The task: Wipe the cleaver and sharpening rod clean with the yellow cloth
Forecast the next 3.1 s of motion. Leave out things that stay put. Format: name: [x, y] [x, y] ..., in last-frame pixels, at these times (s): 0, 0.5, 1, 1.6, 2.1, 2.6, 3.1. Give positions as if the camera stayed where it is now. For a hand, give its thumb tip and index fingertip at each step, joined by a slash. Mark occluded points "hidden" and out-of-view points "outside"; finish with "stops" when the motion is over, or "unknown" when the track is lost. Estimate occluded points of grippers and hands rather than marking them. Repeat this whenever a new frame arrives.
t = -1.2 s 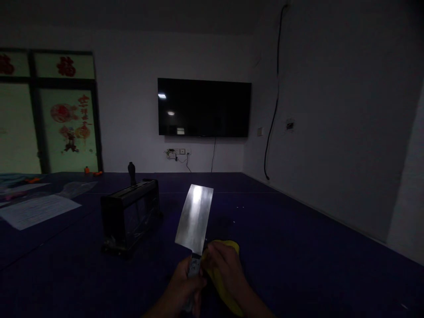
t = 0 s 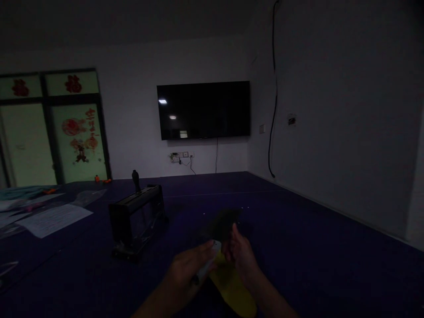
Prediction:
steel cleaver: [218, 233] [138, 151] [119, 164] [119, 169] [126, 177] [131, 181] [139, 186]
left hand: [211, 272]/[218, 254] [117, 117]/[108, 126] [114, 122]/[105, 132] [123, 137]/[114, 138] [132, 147]/[123, 149] [140, 157]/[129, 156] [146, 174]/[139, 173]
right hand: [233, 224]/[223, 241] [236, 224]/[214, 235] [231, 225]/[211, 240] [231, 224]/[212, 239] [230, 225]/[210, 241] [224, 228]/[207, 247] [222, 227]/[205, 249]

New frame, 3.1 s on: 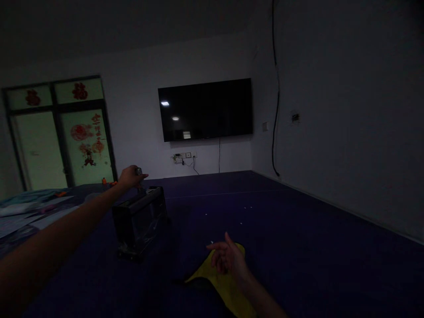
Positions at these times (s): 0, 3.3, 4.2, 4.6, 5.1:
yellow and gray cloth: [223, 279] [223, 279] [214, 275] [218, 271] [207, 272]
sharpening rod with black handle: hidden [197, 238] [197, 226] [188, 225] [199, 231]
left hand: [147, 176]/[141, 175] [210, 295]/[219, 291] [203, 261]/[204, 250] [195, 255]/[194, 255] [202, 261]/[204, 263]

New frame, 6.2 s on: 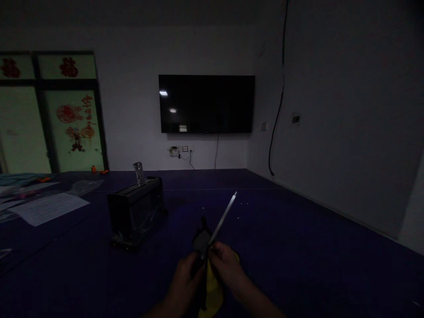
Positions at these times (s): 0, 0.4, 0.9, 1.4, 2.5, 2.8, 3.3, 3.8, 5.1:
yellow and gray cloth: [212, 269] [210, 274] [208, 271] [208, 271] [208, 270] [209, 270] [214, 265] [211, 273] [216, 260]
right hand: [204, 249]/[203, 254] [204, 249]/[206, 257] [203, 256]/[200, 256] [202, 252]/[200, 254] [204, 251]/[203, 257] [204, 252]/[202, 252] [213, 240]/[210, 243] [204, 255]/[203, 244] [218, 235]/[216, 233]

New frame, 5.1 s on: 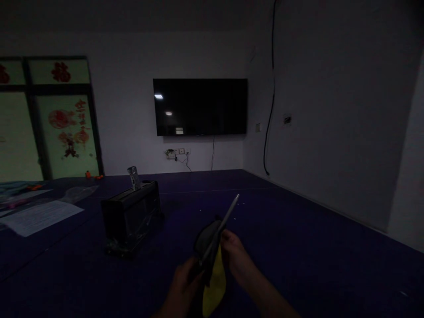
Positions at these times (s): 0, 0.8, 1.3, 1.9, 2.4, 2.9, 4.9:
yellow and gray cloth: [213, 262] [215, 263] [220, 260] [215, 265] [221, 259] hidden [227, 254]
right hand: [214, 237]/[212, 234] [214, 241]/[212, 237] [223, 231]/[223, 229] [216, 238]/[217, 234] [224, 231]/[224, 228] unknown

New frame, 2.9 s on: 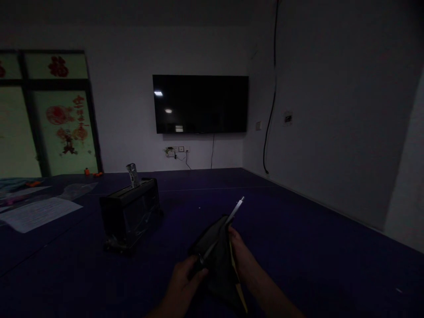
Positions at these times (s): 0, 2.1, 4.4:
yellow and gray cloth: hidden [226, 251] [240, 242]
left hand: [205, 270]/[202, 262] [206, 269]/[206, 272] [210, 274]/[208, 274]

